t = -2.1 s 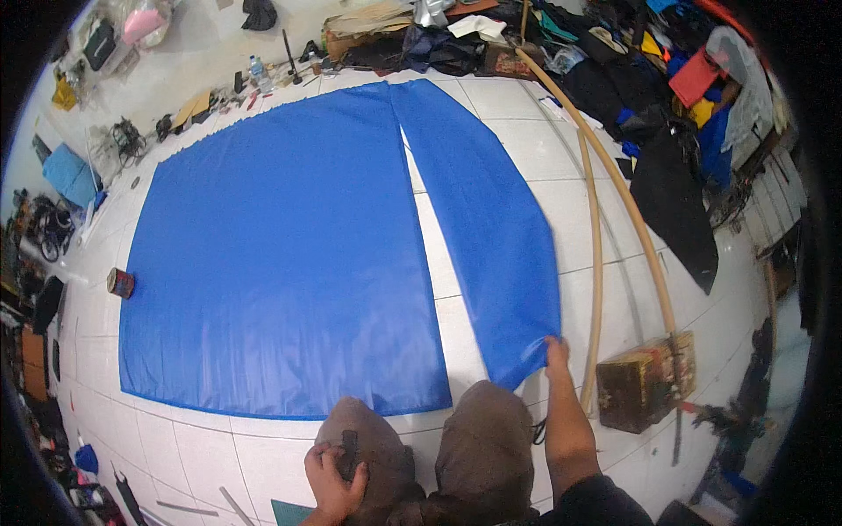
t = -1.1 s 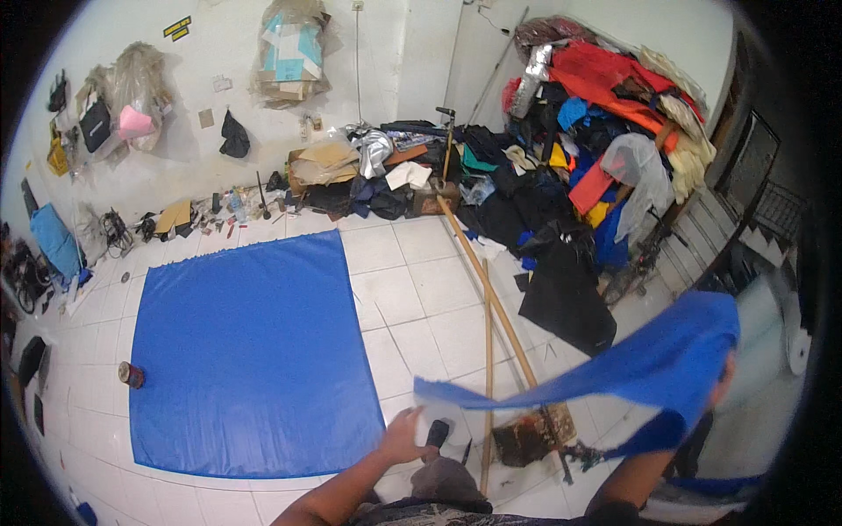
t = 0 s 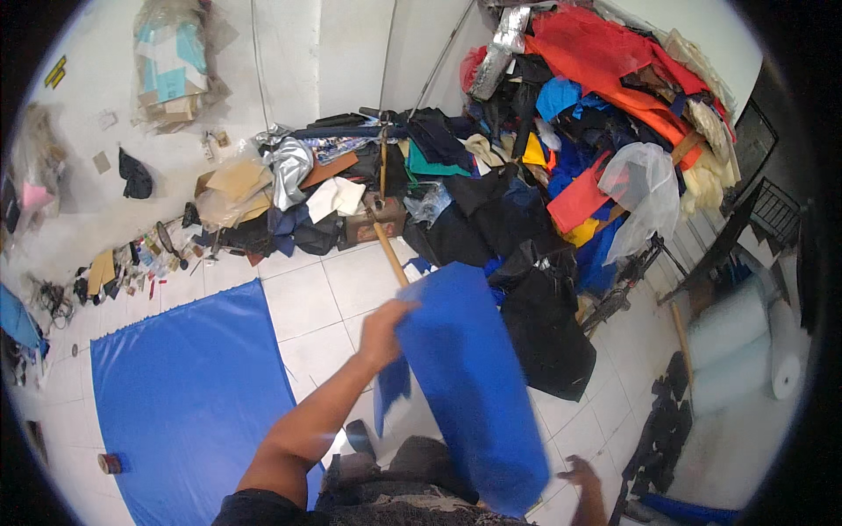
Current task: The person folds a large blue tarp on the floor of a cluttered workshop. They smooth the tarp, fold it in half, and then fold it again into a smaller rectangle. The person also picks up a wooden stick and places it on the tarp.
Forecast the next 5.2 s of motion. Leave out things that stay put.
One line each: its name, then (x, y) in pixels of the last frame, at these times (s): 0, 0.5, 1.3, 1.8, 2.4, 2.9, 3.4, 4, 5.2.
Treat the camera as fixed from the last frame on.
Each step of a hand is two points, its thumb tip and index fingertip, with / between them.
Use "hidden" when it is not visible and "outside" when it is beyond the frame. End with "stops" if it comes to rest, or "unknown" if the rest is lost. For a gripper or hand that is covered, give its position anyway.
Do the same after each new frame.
glossy blue tarp strip: (467, 375) (420, 262) (489, 232) (544, 213) (521, 188) stops
matte dark blue fabric piece: hidden hidden hidden hidden (463, 160) (409, 160) (427, 144) (441, 124) (447, 129)
teal green fabric piece: (432, 163) (432, 163) (432, 163) (432, 163) (432, 163) (433, 157) (446, 132) (458, 88) (489, 61)
left hand: (415, 327)/(417, 308) (452, 284)/(469, 265) (323, 206)/(320, 203) (277, 254)/(271, 261) (279, 246)/(276, 261) (275, 267)/(270, 282) (274, 273)/(269, 286) (284, 242)/(282, 254) (416, 131)/(416, 134)
right hand: (554, 479)/(568, 459) (486, 303)/(511, 267) (526, 165)/(533, 159) (555, 152)/(561, 145) (401, 180)/(402, 181) (411, 174)/(416, 169) (434, 146)/(436, 148) (456, 102)/(459, 104) (467, 88)/(467, 94)

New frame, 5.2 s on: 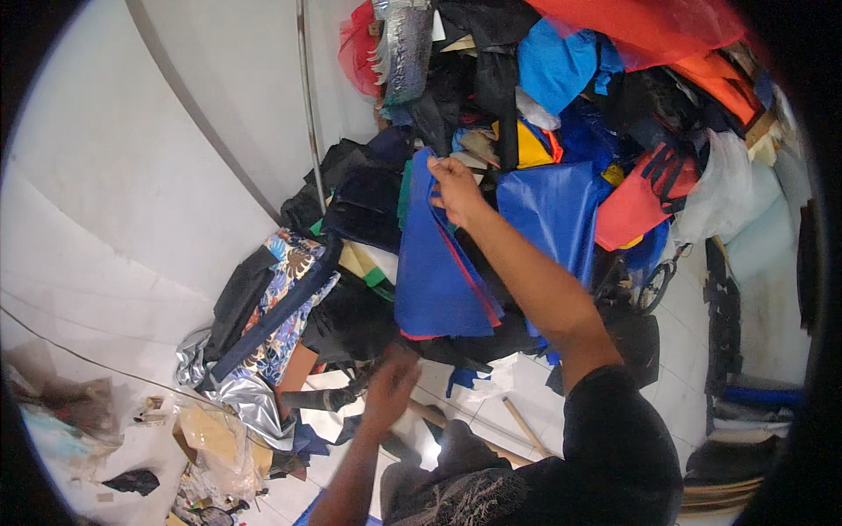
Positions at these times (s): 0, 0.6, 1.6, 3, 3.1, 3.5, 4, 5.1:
matte dark blue fabric piece: (434, 263) (434, 214) (391, 219) (436, 203) (430, 205) (394, 222) (357, 269) (307, 287)
red fabric piece: (474, 283) (449, 251) (438, 315) stops
left hand: (417, 373)/(413, 362) (451, 232)/(418, 212) (314, 170)/(317, 176) (356, 189)/(370, 194) (350, 188)/(364, 194) (332, 228)/(341, 216) (299, 409)/(278, 403) outside
right hand: (430, 159)/(433, 169) (473, 107)/(468, 123) (411, 347)/(413, 308) (494, 144)/(451, 160) (489, 144)/(443, 159) (432, 179)/(409, 202) (310, 227)/(324, 224) (271, 246)/(300, 233)

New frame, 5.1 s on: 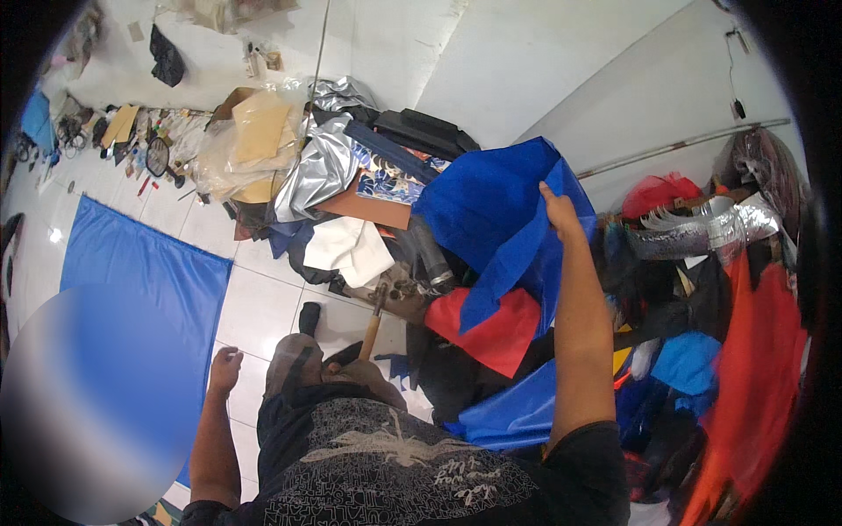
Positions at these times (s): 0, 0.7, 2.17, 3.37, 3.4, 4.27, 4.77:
glossy blue tarp strip: (513, 414) (513, 414) (538, 390) (504, 385) (505, 384) (515, 425) (494, 417)
matte dark blue fabric piece: (500, 217) (511, 277) (536, 296) (530, 299) stops
left hand: (240, 355)/(236, 352) (258, 331)/(256, 330) (550, 339)/(551, 323) (506, 347)/(511, 334) (494, 352)/(500, 341) (243, 352)/(241, 350) (229, 336)/(229, 329)
right hand: (541, 182)/(546, 201) (532, 333)/(519, 335) (548, 379)/(546, 376) (534, 365)/(533, 362) (533, 366)/(532, 363) (597, 427)/(603, 425) (395, 409)/(395, 405)

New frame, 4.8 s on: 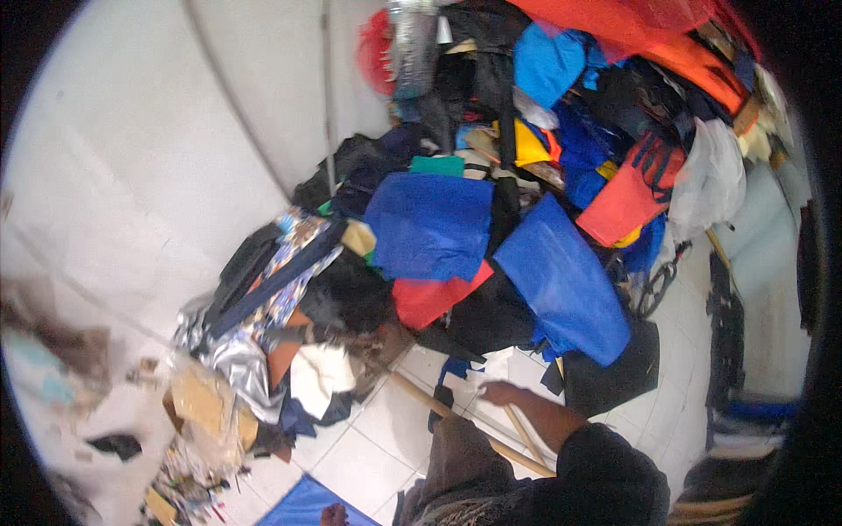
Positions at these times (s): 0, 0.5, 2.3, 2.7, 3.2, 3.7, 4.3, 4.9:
large blue tarp: (305, 506) (305, 506) (305, 506) (305, 506) (305, 506) (305, 506) outside outside
left hand: (340, 511)/(337, 507) outside outside outside unknown
right hand: (477, 398)/(475, 395) (487, 434)/(489, 429) outside unknown

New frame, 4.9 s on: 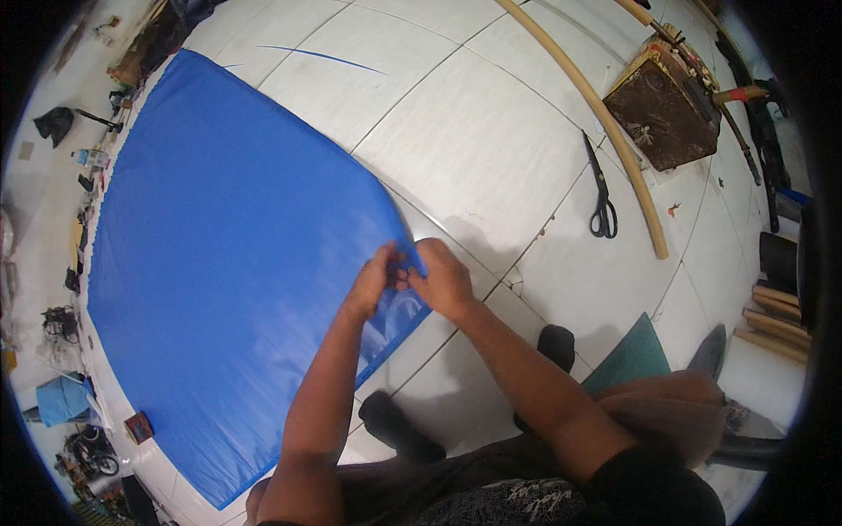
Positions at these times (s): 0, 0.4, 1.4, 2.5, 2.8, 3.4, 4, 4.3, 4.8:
left hand: (395, 250)/(400, 258) (379, 258)/(382, 263) stops
right hand: (406, 276)/(423, 255) (391, 286)/(410, 270) (399, 277)/(415, 262) (392, 278)/(409, 264) (413, 245)/(430, 237) (405, 258)/(423, 227) (403, 254)/(424, 234) (392, 279)/(404, 260) (389, 289)/(404, 258)

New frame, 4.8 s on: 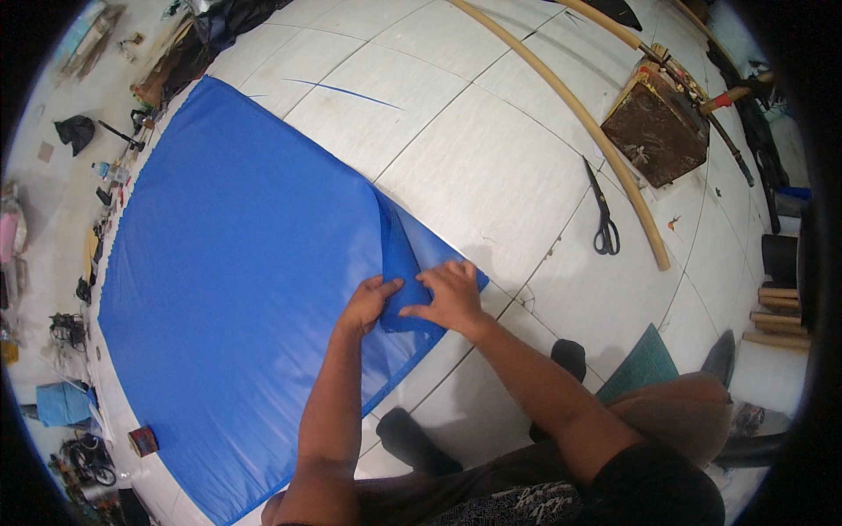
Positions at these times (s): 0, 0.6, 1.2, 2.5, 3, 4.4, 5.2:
right hand: (410, 308)/(423, 279) (417, 274)/(436, 251) (408, 302)/(422, 281) (409, 294)/(424, 275) (421, 264)/(440, 251) (404, 302)/(418, 286) (409, 294)/(418, 283)

